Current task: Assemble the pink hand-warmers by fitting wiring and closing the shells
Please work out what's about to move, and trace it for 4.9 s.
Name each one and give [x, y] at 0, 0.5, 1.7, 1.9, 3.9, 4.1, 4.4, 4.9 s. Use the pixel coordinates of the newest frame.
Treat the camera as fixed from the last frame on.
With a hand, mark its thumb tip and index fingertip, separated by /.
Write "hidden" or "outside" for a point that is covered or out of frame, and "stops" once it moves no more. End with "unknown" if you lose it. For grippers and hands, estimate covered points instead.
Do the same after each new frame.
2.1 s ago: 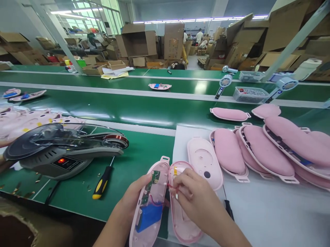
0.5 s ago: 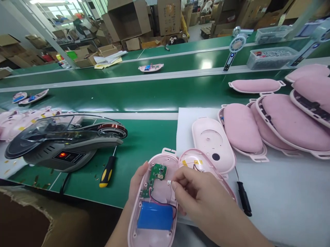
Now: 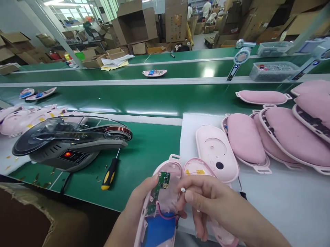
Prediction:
pink shell with circuit board and battery: [161, 206] [163, 204] [164, 200] [163, 202] [165, 210] [161, 198] [159, 197] [162, 204]
pink padded hand-warmer cover: [207, 198] [207, 196] [206, 199] [205, 200] [203, 204] [203, 200] stops
black screwdriver: [242, 194] [242, 194] [242, 194] [242, 194] [242, 194] [242, 194] [272, 228] [247, 221]
left hand: [161, 171]/[187, 179] [167, 175]/[182, 163] [168, 167]/[179, 158] [165, 168]/[177, 161] [175, 178]/[183, 165] [169, 166]/[179, 166] [163, 158]/[182, 167] [164, 159]/[188, 168]
right hand: [181, 189]/[181, 197] [174, 195]/[176, 206] [185, 188]/[174, 187] [211, 187]/[190, 177] [182, 189]/[182, 202] [228, 193]/[238, 178] [264, 219]/[251, 200] unknown

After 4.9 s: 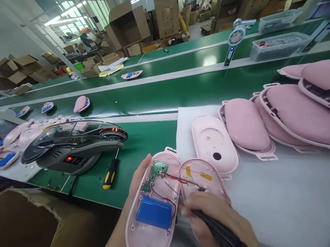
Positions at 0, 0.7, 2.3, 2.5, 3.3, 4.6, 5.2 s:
pink shell with circuit board and battery: [155, 200] [156, 199] [157, 192] [157, 192] [157, 192] [156, 197] [156, 197]
black screwdriver: [242, 213] [195, 205] hidden [189, 206] [191, 202] [195, 212] [188, 203]

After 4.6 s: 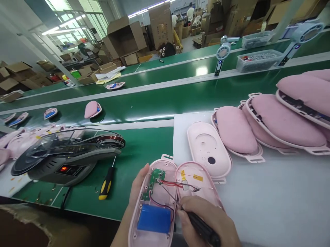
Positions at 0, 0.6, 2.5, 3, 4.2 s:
pink shell with circuit board and battery: [155, 204] [155, 205] [159, 201] [163, 219] [161, 228]
pink padded hand-warmer cover: [199, 198] [199, 198] [182, 189] [185, 195] [172, 203]
black screwdriver: [193, 217] [187, 208] [240, 196] stops
left hand: [153, 163]/[178, 164] [154, 165]/[179, 169] [154, 169]/[158, 149] [163, 178]/[166, 163] [158, 196]/[154, 155]
right hand: [185, 213]/[181, 214] [178, 205]/[175, 210] [187, 200]/[189, 182] [189, 209]/[190, 189] [166, 209]/[175, 184]

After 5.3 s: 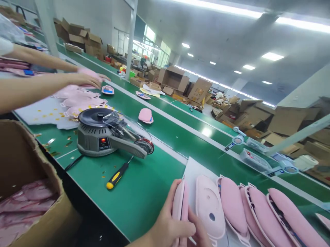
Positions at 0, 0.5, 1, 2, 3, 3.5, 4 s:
pink shell with circuit board and battery: [178, 209] [183, 207] [189, 204] [207, 238] [187, 222] [188, 216] [197, 217]
pink padded hand-warmer cover: [185, 211] [192, 209] [202, 207] [219, 243] [188, 230] [189, 222] [198, 223]

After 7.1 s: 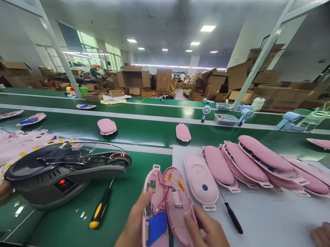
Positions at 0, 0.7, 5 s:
pink shell with circuit board and battery: [155, 211] [154, 229] hidden
pink padded hand-warmer cover: hidden [190, 215] [200, 222]
left hand: [155, 187]/[167, 181] [154, 192]/[171, 193] unknown

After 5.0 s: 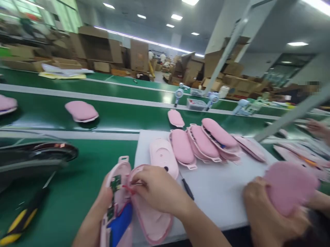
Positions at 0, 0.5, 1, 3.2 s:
pink shell with circuit board and battery: hidden [114, 216] [115, 219] [111, 223]
right hand: [138, 184]/[130, 192] [130, 183]/[130, 187] [129, 192]/[128, 202] unknown

